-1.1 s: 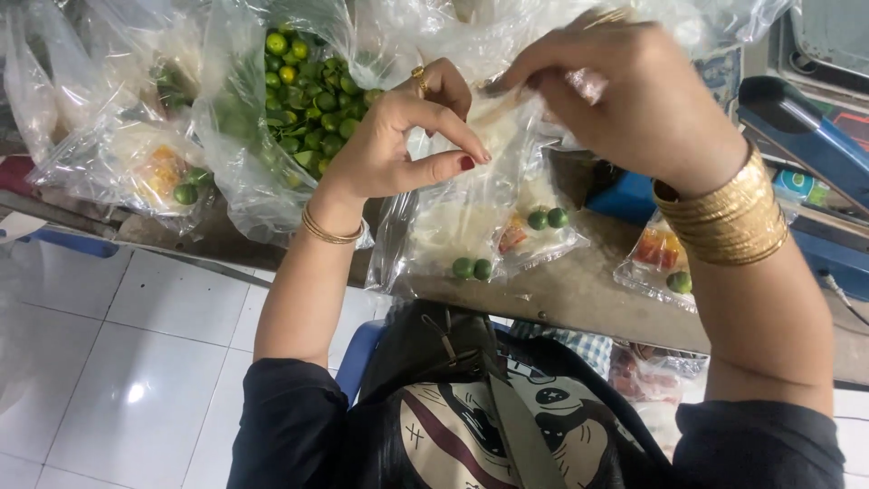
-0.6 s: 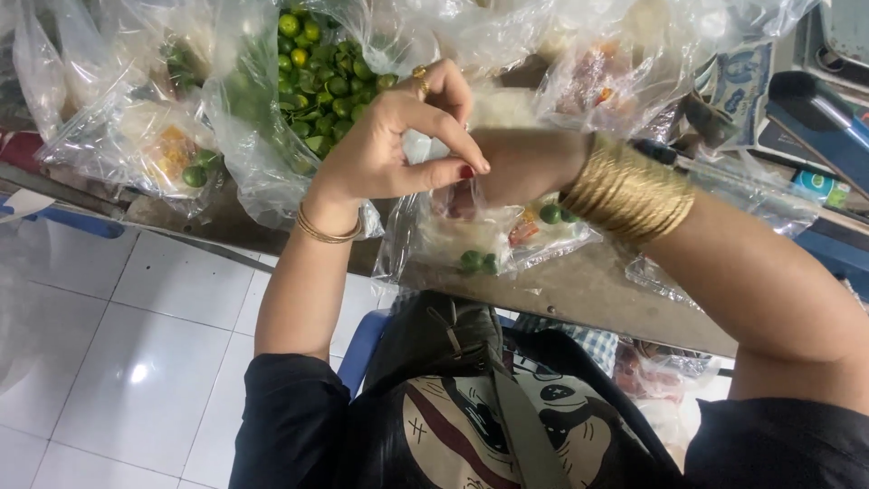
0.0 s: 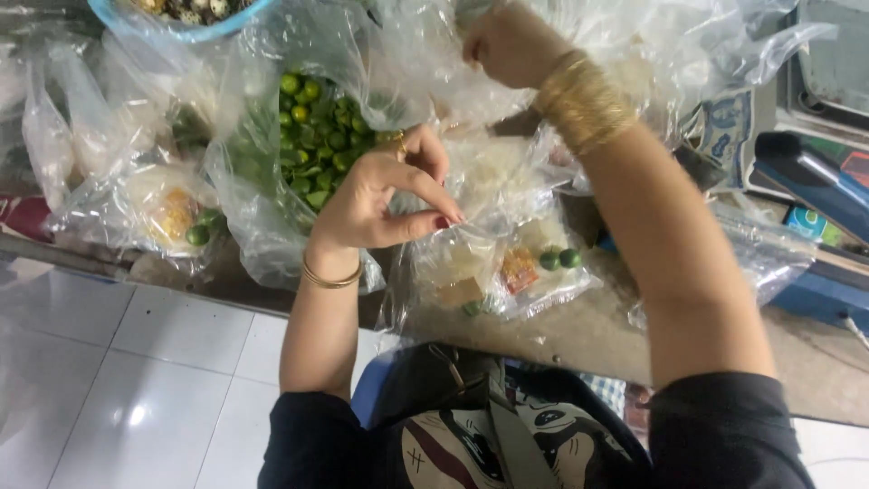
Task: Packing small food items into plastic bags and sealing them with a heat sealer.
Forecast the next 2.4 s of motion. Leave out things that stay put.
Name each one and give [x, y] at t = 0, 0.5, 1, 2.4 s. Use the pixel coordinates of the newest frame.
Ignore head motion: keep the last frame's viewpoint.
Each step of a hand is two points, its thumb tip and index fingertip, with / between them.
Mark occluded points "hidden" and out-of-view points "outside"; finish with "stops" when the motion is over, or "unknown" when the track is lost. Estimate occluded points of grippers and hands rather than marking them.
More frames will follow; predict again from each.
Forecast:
clear plastic bag with rice paper and two limes: [452, 269] [433, 235] [435, 248] [449, 292]
left hand: [439, 226]/[453, 217] [437, 181]/[445, 176] [434, 186]/[444, 182] [451, 231]/[460, 228]
right hand: [486, 42]/[469, 67] [471, 73]/[478, 82] unknown

